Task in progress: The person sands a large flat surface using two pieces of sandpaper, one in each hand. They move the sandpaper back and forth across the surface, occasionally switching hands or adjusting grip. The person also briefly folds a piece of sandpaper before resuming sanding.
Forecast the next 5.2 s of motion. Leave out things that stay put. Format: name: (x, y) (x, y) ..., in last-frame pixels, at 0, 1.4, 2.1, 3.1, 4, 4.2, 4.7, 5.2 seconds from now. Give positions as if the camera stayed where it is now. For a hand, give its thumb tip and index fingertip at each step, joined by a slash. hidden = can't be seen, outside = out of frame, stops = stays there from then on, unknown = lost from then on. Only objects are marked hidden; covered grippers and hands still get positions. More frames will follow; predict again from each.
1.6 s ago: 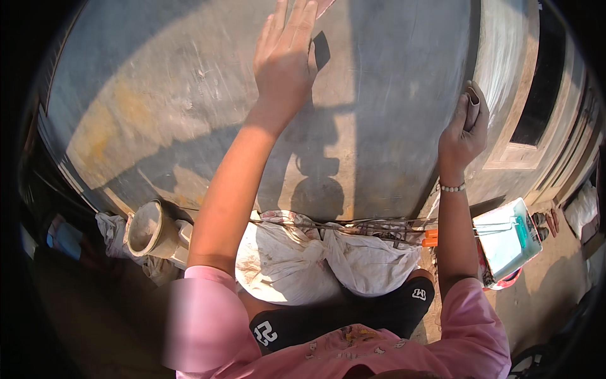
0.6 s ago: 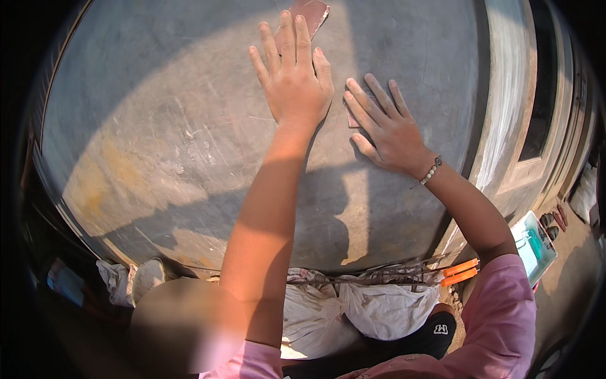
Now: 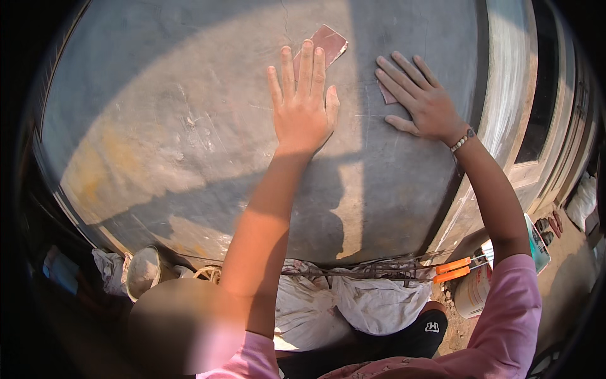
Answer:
larger folded reddish sandpaper: (320, 49) (341, 132) (275, 150) (174, 118) (211, 136) (186, 108) (214, 171) (284, 282)
smaller folded dusty sandpaper: (390, 89) (434, 27) (435, 28) (439, 33) (439, 34) (439, 35) (444, 34) (425, 94)
left hand: (330, 92)/(320, 52) (331, 168)/(328, 135) (275, 170)/(248, 145) (231, 135)/(188, 118) (238, 139)/(199, 118) (220, 134)/(188, 117) (203, 184)/(216, 172) (276, 298)/(283, 286)
right hand: (387, 110)/(382, 65) (423, 38)/(435, 5) (427, 40)/(435, 8) (432, 41)/(438, 13) (434, 41)/(437, 15) (435, 42)/(437, 16) (441, 40)/(441, 15) (438, 97)/(432, 86)

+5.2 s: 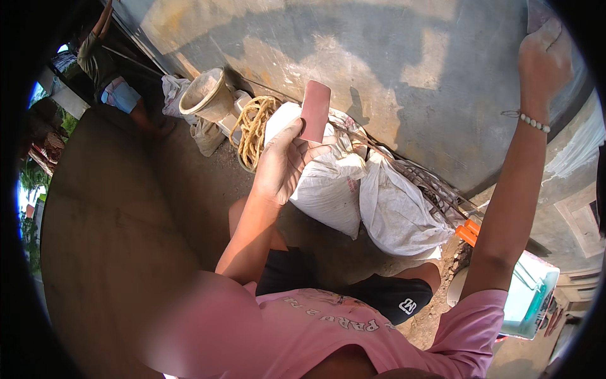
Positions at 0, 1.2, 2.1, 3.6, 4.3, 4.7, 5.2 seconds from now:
larger folded reddish sandpaper: (314, 111) (367, 141) (357, 147) (349, 101) (412, 100) (406, 87) (405, 77)
smaller folded dusty sandpaper: (540, 17) (399, 151) (384, 161) (410, 129) (496, 162) (511, 133) (508, 142)
left hand: (296, 120)/(313, 117) (341, 143)/(355, 142) (353, 153)/(357, 127) (357, 109)/(363, 99) (426, 104)/(397, 91) (423, 93)/(394, 77) (423, 92)/(402, 69)

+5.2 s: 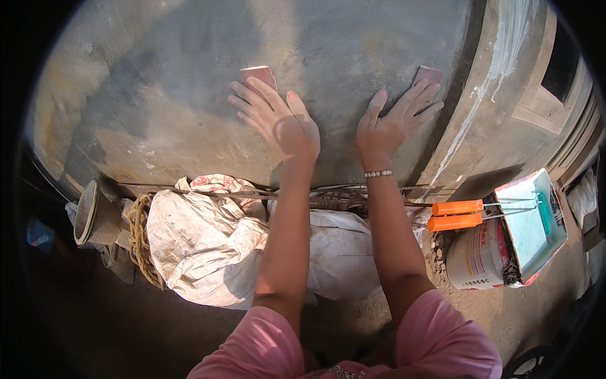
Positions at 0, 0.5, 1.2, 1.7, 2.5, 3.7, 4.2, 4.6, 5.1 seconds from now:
larger folded reddish sandpaper: (260, 84) (344, 87) (356, 49) (381, 55) (375, 58) stops
smaller folded dusty sandpaper: (427, 81) (411, 79) (418, 81) (451, 74) (439, 74) (454, 42) (451, 43) (452, 39) (440, 80)
left hand: (292, 93)/(252, 77) (361, 119)/(348, 81) (372, 81)/(356, 40) (396, 88)/(381, 44) (391, 90)/(376, 47) (391, 92)/(377, 50) (391, 95)/(375, 50) unknown
right hand: (374, 88)/(418, 73) (395, 101)/(410, 79) (398, 94)/(418, 79) (457, 83)/(467, 73) (424, 77)/(450, 54) (421, 72)/(454, 51) (425, 70)/(454, 49) (425, 59)/(452, 38) (405, 102)/(440, 78)

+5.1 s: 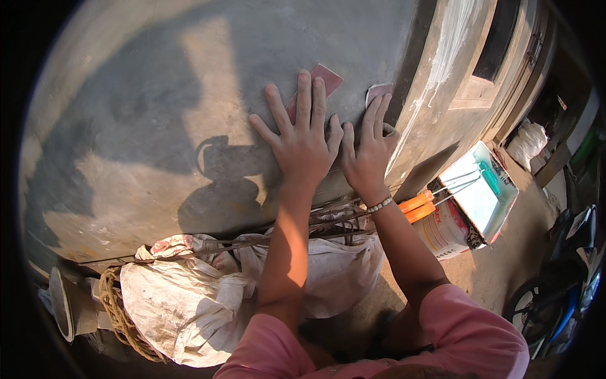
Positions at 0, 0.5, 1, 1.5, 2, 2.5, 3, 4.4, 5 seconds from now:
smaller folded dusty sandpaper: (379, 98) (381, 96) (394, 54) (396, 44) (396, 38) (379, 70) (378, 76) (409, 85) (419, 52)
right hand: (347, 125)/(379, 96) (352, 110)/(384, 76) (368, 92)/(392, 61) (365, 88)/(395, 59) (363, 65)/(397, 36) (355, 101)/(380, 67) (362, 88)/(387, 68) (411, 110)/(402, 91) (415, 91)/(410, 77)

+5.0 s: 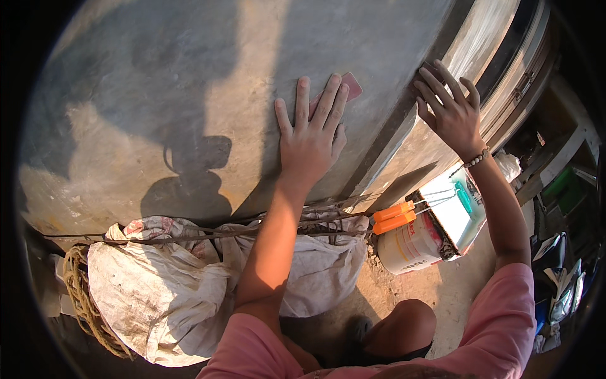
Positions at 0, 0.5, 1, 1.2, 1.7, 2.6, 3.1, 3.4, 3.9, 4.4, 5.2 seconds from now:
larger folded reddish sandpaper: (337, 94) (357, 110) (357, 109) (356, 111) (354, 114) (356, 113) (358, 113) stops
smaller folded dusty sandpaper: (427, 74) (426, 69) (404, 111) (431, 67) (427, 71) (389, 133) (374, 156) (405, 109) (373, 162) (367, 168) (394, 122)
left hand: (339, 128)/(343, 89) (359, 141)/(361, 106) (359, 141)/(360, 106) unknown
right hand: (416, 107)/(414, 94) (420, 108)/(412, 90) (409, 124)/(400, 110) (420, 106)/(416, 92) (415, 108)/(413, 94) (389, 154)/(383, 144) (373, 169)/(368, 160) (389, 142)/(389, 129) (382, 182)/(378, 168) (375, 189)/(369, 183) (393, 145)/(389, 136)

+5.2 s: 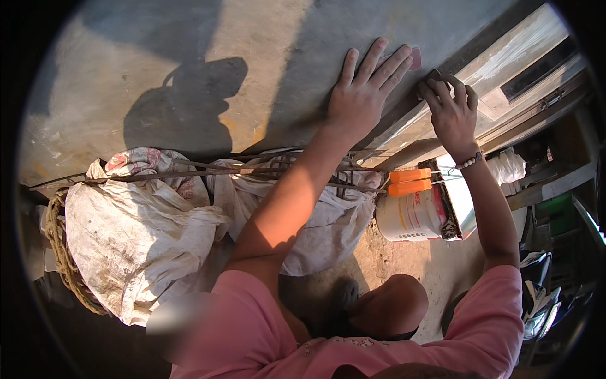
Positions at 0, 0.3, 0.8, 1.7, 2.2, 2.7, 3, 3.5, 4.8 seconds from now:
smaller folded dusty sandpaper: (432, 81) (392, 117) (383, 124) (432, 84) (464, 57) (431, 94) (455, 70) (424, 99) (437, 84)
right hand: (425, 104)/(423, 94) (389, 132)/(388, 128) (386, 142)/(380, 135) (429, 113)/(421, 104) (465, 85)/(446, 66) (447, 99)/(432, 86) (460, 95)/(443, 78) (443, 108)/(427, 92) (448, 96)/(433, 80)

